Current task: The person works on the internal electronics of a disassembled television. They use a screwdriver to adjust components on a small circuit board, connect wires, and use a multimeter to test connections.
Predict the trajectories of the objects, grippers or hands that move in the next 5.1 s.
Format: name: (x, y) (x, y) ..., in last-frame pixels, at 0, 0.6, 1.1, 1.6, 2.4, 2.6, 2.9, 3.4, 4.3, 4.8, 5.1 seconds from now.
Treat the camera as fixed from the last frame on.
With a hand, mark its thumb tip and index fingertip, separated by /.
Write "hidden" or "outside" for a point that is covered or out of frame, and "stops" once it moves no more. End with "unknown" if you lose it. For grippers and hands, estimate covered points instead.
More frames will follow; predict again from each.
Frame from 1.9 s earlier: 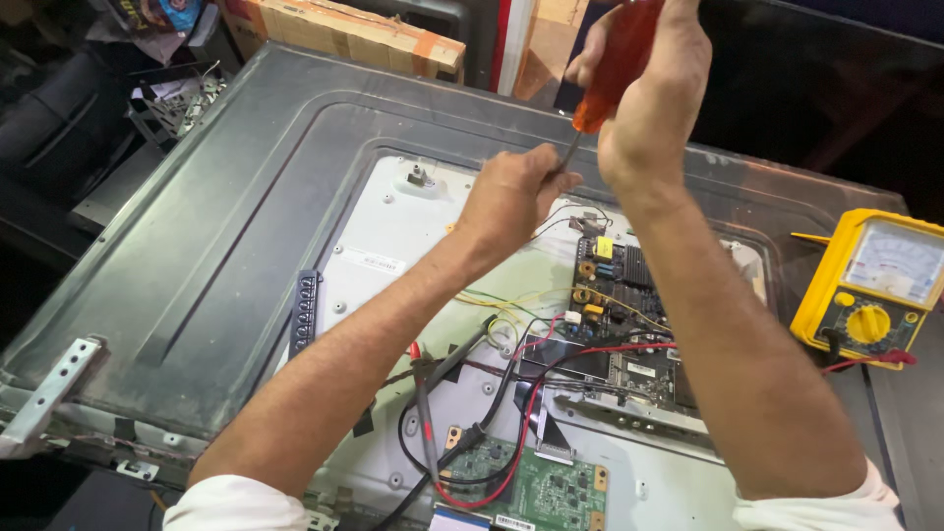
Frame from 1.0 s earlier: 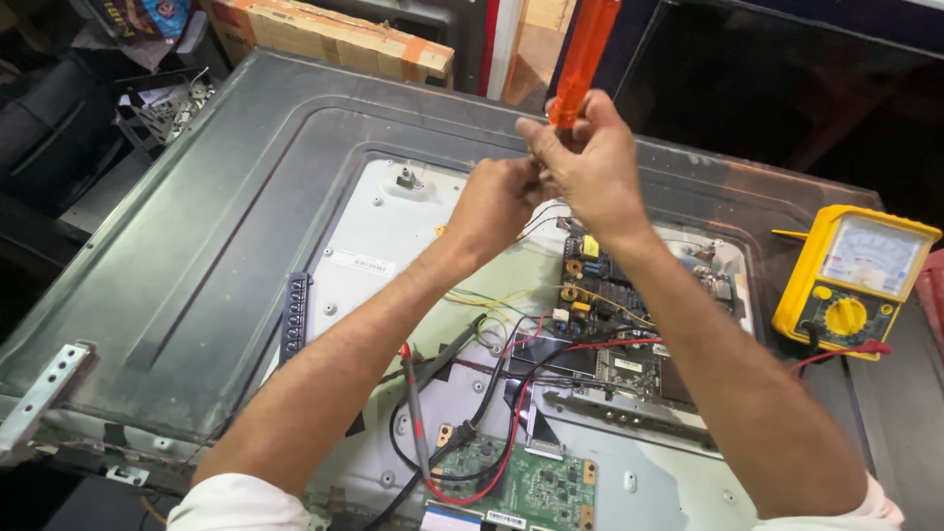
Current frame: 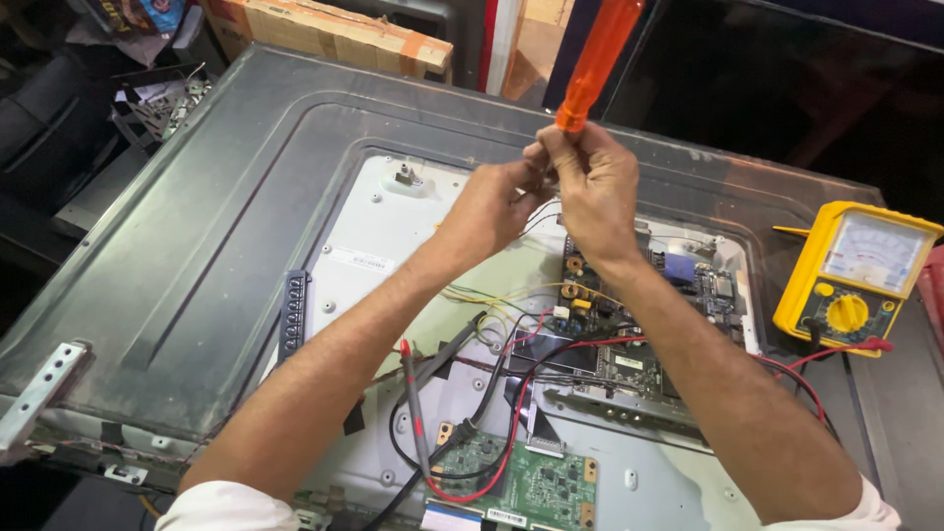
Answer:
orange-handled screwdriver: (574, 112) (572, 113) (562, 113) (589, 110) (822, 190) (882, 353) (890, 474) (877, 436) stops
small orange circuit board: (497, 236) (497, 236) (497, 236) (497, 236) (497, 236) (497, 236) (497, 236) (497, 236) (471, 265) (534, 288) (515, 274)
thin black wire with white connector: (544, 212) (544, 212) (544, 212) (544, 212) (544, 212) (544, 212) (544, 212) (544, 212) (544, 212) (544, 212) (568, 249)
left hand: (542, 194)/(540, 191) (535, 194)/(546, 185) (534, 198)/(538, 185) (510, 211)/(521, 207) (461, 272)/(460, 267) (384, 308)/(380, 295) (364, 309)/(343, 298) (410, 245)/(394, 226) (462, 278)/(443, 243) (526, 302)/(504, 243) (516, 296)/(491, 231)
right hand: (547, 131)/(541, 136) (549, 136)/(548, 134) (543, 139)/(535, 140) (567, 134)/(551, 124) (799, 236)/(786, 242) (859, 371)/(857, 372) (876, 493)/(877, 489) (853, 444)/(862, 451) (771, 398)/(783, 376) (593, 282)/(600, 229) (567, 263)/(559, 254)

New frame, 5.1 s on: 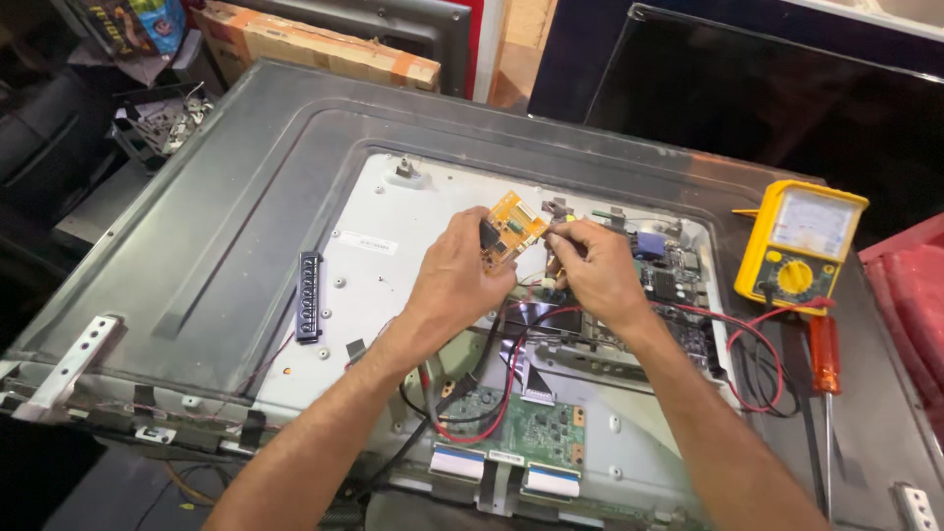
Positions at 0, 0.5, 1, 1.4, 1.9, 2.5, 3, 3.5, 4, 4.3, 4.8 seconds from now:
small orange circuit board: (507, 230) (486, 225) (487, 227) (487, 221) (492, 225) (473, 206) (478, 207) (479, 212) (481, 215) stops
thin black wire with white connector: (552, 227) (532, 226) (526, 226) (529, 218) (529, 223) (523, 232) (516, 190) stops
left hand: (507, 265)/(484, 209) (499, 260)/(465, 204) (498, 264)/(467, 212) (497, 261)/(465, 205) (513, 257)/(472, 204) (492, 238)/(453, 189) (497, 241)/(456, 189) (501, 247)/(462, 195) (504, 251)/(464, 199) stops
right hand: (551, 238)/(544, 232) (534, 240)/(525, 232) (530, 241)/(521, 242) (542, 238)/(527, 233) (528, 245)/(524, 250) (531, 261)/(521, 257) (538, 250)/(530, 250) (545, 248)/(530, 257) (539, 254)/(527, 257) (543, 250)/(530, 253) (545, 254)/(534, 257)

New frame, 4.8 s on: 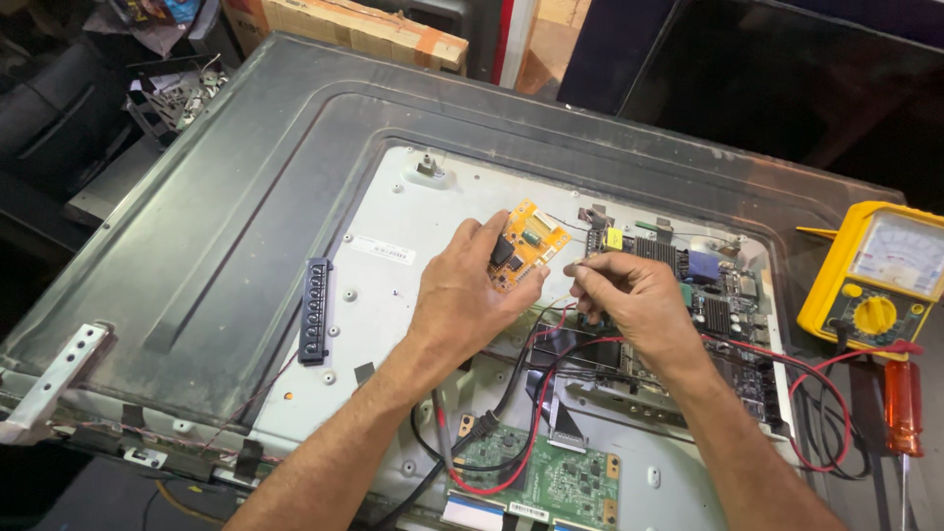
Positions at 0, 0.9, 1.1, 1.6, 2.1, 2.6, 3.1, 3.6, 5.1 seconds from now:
small orange circuit board: (524, 246) (531, 252) (534, 253) (537, 255) (539, 255) stops
left hand: (541, 276)/(499, 211) (546, 283)/(512, 218) (547, 284)/(515, 220) (551, 288)/(521, 218) (546, 288)/(525, 214) (545, 291)/(525, 217) (547, 295)/(531, 220) stops
right hand: (582, 273)/(569, 275) (573, 284)/(565, 288) (574, 284)/(563, 286) (572, 290)/(561, 290) (574, 290)/(563, 292) (574, 292)/(563, 294) (575, 295)/(565, 301) (578, 299)/(566, 305) (576, 290)/(562, 294)

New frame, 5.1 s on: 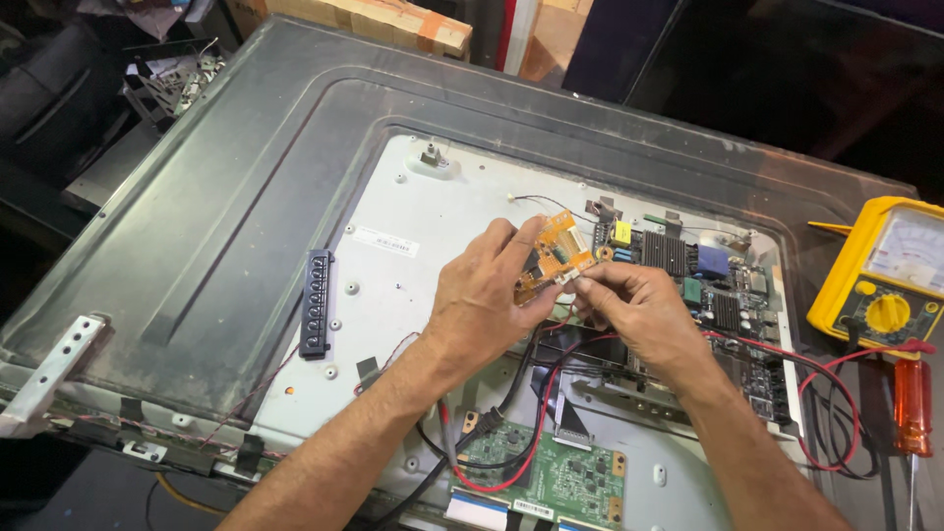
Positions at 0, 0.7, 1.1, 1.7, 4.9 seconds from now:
black power cord: (440, 465) (440, 465) (440, 465) (440, 465) outside
left hand: (553, 289)/(538, 218) (554, 291)/(525, 224) (558, 293)/(528, 226) (564, 289)/(545, 209) outside
right hand: (583, 284)/(568, 288) (597, 282)/(579, 257) (588, 283)/(583, 250) (598, 261)/(585, 252) unknown

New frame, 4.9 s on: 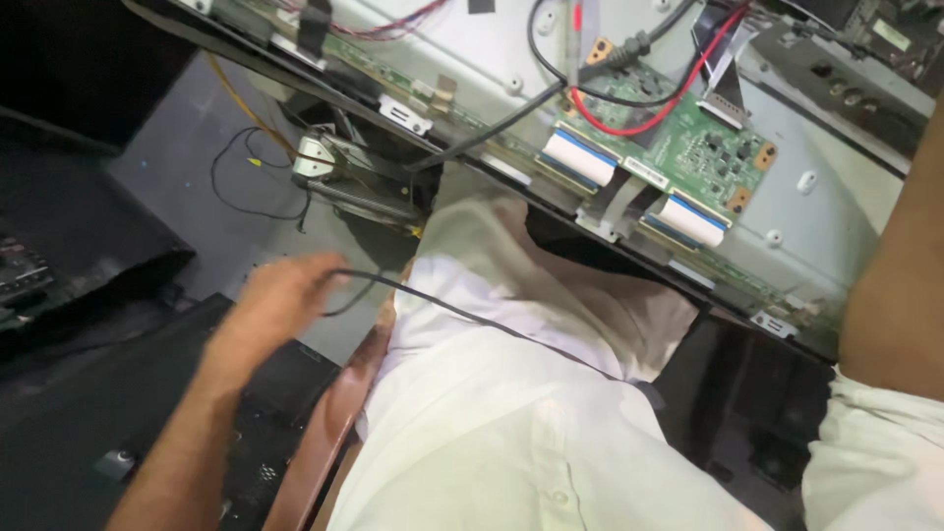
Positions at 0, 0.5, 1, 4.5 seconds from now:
black power cord: (369, 277) (372, 271) (427, 297) (455, 169)
left hand: (340, 277)/(341, 265) (355, 268)/(360, 243) (559, 300)/(568, 285) (250, 78)/(217, 37)

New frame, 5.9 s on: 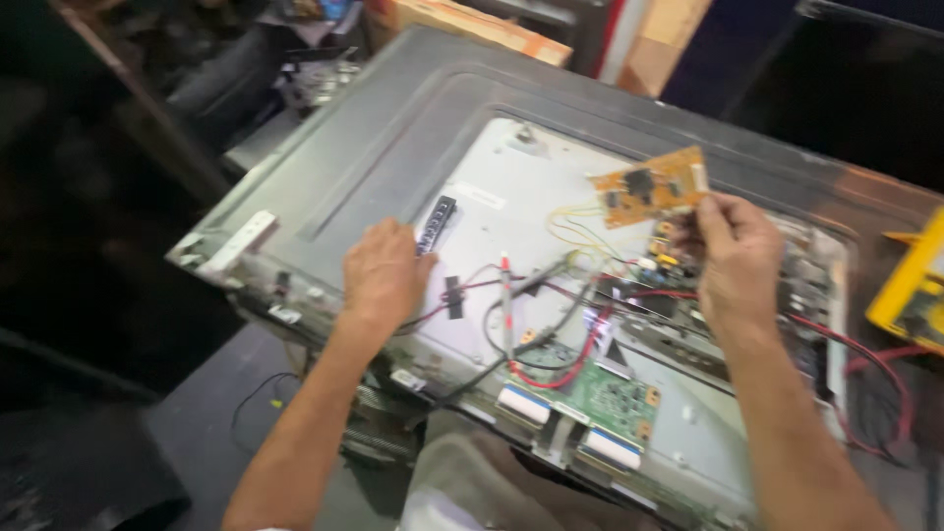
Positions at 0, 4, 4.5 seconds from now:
small orange circuit board: (652, 187) (630, 199) (630, 199)
black button strip: (435, 226) (469, 234) (468, 233)
left hand: (434, 260)/(409, 247) (451, 255)/(461, 232) (454, 254)/(463, 234)
right hand: (707, 200)/(690, 200) (681, 227)/(665, 236) (681, 218)/(664, 230)

